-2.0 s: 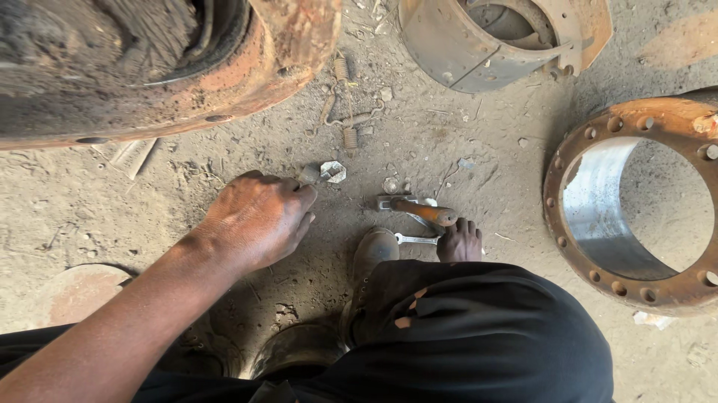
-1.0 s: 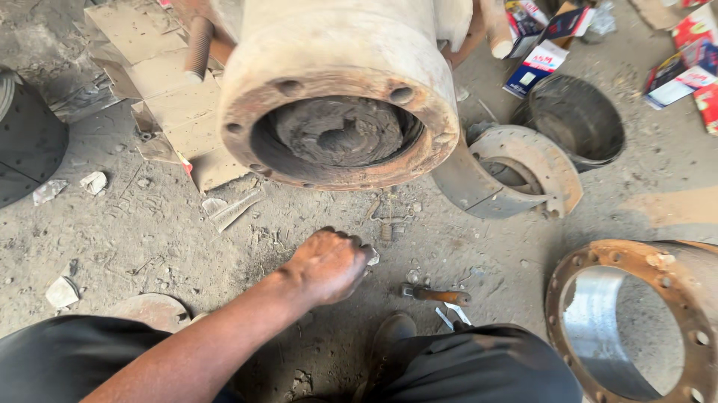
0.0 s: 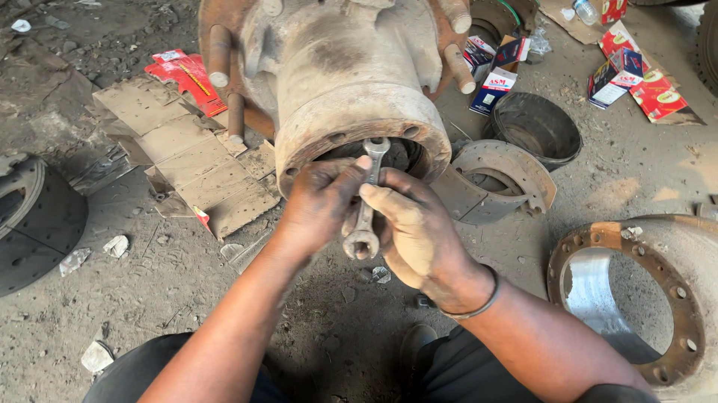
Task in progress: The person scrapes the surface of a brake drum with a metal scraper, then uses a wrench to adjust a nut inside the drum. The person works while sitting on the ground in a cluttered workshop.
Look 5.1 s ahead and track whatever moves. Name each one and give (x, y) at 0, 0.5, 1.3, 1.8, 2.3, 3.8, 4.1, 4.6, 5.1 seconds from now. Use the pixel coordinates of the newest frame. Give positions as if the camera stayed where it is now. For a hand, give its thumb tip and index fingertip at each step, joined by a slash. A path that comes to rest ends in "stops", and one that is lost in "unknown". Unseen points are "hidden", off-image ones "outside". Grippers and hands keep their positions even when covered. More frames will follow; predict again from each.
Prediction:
silver double open-ended wrench: (368, 198) (383, 196) (378, 200) (403, 234) (402, 199) (388, 195) (402, 176) (409, 178) (408, 181)
left hand: (366, 162)/(377, 188) (363, 173)/(373, 186) (376, 176)/(385, 189) (422, 243)/(438, 209) (378, 198)/(358, 185) (382, 172)/(390, 191) (382, 160)/(392, 177) (387, 154)/(395, 177) (389, 153)/(393, 170)
right hand: (378, 192)/(363, 192) (379, 182)/(370, 188) (381, 216)/(361, 218) (369, 243)/(380, 249) (387, 196)/(389, 169) (390, 265)/(400, 213) (408, 236)/(402, 195) (423, 240)/(409, 197) (370, 320)/(387, 310)

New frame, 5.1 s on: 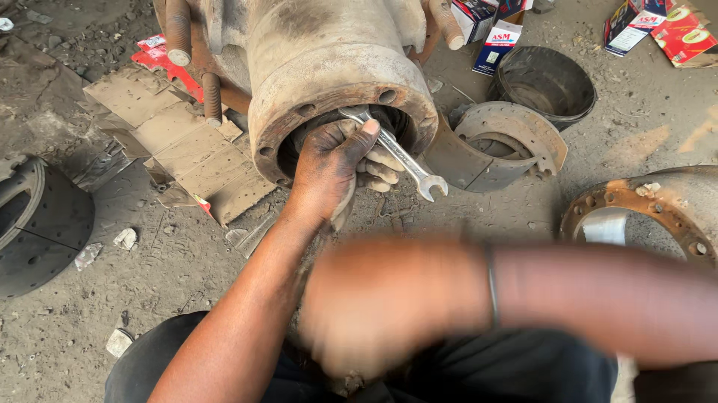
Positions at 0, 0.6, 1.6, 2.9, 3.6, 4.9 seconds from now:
silver double open-ended wrench: (396, 151) (403, 151) (409, 129) (368, 139) (415, 127) (370, 173)
left hand: (373, 122)/(380, 141) (378, 122)/(385, 141) (391, 112)/(402, 128) (358, 116)/(366, 146) (382, 121)/(393, 141) (360, 126)/(372, 145)
right hand: (360, 297)/(378, 285) (359, 343)/(389, 317) (397, 198)/(413, 188) (378, 194)/(383, 152) (422, 156)/(436, 157) (378, 193)/(374, 219)

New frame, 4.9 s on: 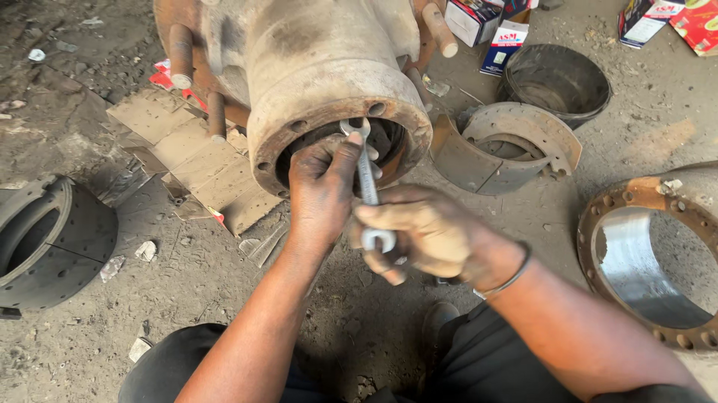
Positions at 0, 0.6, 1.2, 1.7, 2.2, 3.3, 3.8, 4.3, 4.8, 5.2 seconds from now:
silver double open-ended wrench: (367, 182) (420, 166) (422, 141) (360, 185) (354, 174) (376, 157) (380, 152) (385, 158) (418, 141) (413, 146)
left hand: (356, 136)/(369, 155) (379, 143)/(387, 159) (370, 142)/(380, 159) (342, 133)/(354, 154) (327, 135)/(335, 153) (353, 159)/(337, 115) (359, 165)/(331, 118) (363, 166)/(339, 114) (378, 169)/(353, 109) (381, 171)/(350, 106)
right hand: (373, 202)/(371, 228) (438, 186)/(456, 218) (432, 159)/(442, 182) (369, 197)/(357, 215) (367, 179)/(371, 198) (383, 185)/(364, 126) (385, 188)/(368, 121) (395, 184)/(380, 118) (421, 167)/(402, 116) (413, 176)/(399, 112)

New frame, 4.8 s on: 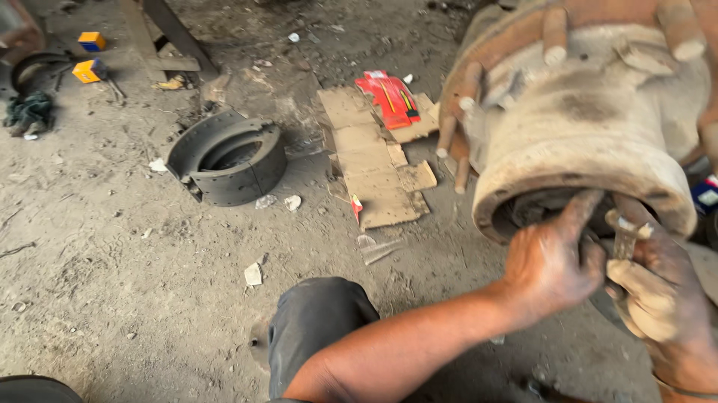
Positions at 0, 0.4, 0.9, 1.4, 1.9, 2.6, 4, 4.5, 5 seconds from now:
silver double open-ended wrench: (624, 244) (620, 246) (592, 245) (583, 242) (596, 243) (573, 243) (557, 248) (552, 243) (586, 266)
left hand: (589, 251)/(587, 187) (592, 254)/(590, 183) (579, 254)/(599, 193) (572, 244)/(574, 181) (573, 253)/(577, 192) (566, 253)/(577, 189) (550, 251)/(560, 218) (545, 247)/(568, 186) (548, 234)/(563, 188)
right hand: (615, 270)/(616, 212) (608, 274)/(617, 208) (589, 270)/(600, 209) (588, 271)/(604, 207) (595, 265)/(615, 204) (581, 271)/(601, 205) (564, 271)/(603, 195) (566, 270)/(596, 193) (593, 270)/(570, 249)

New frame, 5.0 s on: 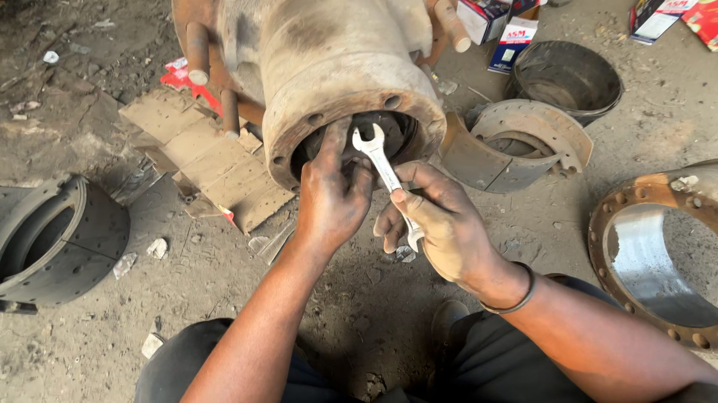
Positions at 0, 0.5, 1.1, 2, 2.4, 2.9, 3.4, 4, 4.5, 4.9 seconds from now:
silver double open-ended wrench: (390, 181) (385, 162) (362, 176) (379, 171) (390, 166) (412, 147) (378, 157) (380, 152) (369, 164) (369, 162)
left hand: (359, 165)/(347, 117) (358, 157)/(340, 117) (350, 154)/(346, 128) (361, 161)/(346, 121) (365, 155)/(348, 131) (376, 160)/(344, 109) (371, 155)/(359, 132) (382, 166)/(343, 111) (381, 181)/(342, 117) (388, 180)/(340, 115)
right hand: (394, 184)/(375, 172) (405, 158)/(394, 164) (380, 169)/(373, 177) (405, 168)/(393, 169) (405, 164)/(395, 166) (392, 170)/(408, 177) (360, 170)/(379, 110) (366, 167)/(388, 106) (359, 172)/(380, 108) (358, 172)/(373, 106)

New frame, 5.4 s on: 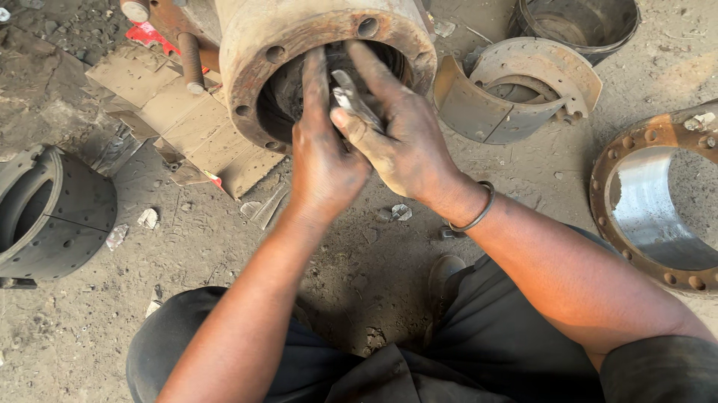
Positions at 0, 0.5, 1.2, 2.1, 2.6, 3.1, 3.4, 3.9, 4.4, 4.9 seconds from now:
silver double open-ended wrench: (353, 103) (348, 114) (377, 95) (379, 90) (380, 83) (380, 81) (379, 84) (383, 84) (386, 81) (403, 104)
left hand: (371, 122)/(313, 50) (376, 130)/(315, 50) (368, 121)/(318, 47) (367, 127)/(321, 49) (368, 123)/(320, 55) (369, 120)/(315, 44) (370, 129)/(326, 45) (372, 130)/(328, 43) (364, 110)/(318, 35) (332, 111)/(317, 50)
right hand: (342, 115)/(364, 45) (331, 127)/(346, 50) (349, 119)/(348, 52) (348, 112)/(353, 44) (349, 121)/(354, 44) (346, 119)/(358, 43) (347, 119)/(358, 45) (349, 113)/(353, 48) (347, 106)/(347, 37) (394, 97)/(371, 118)

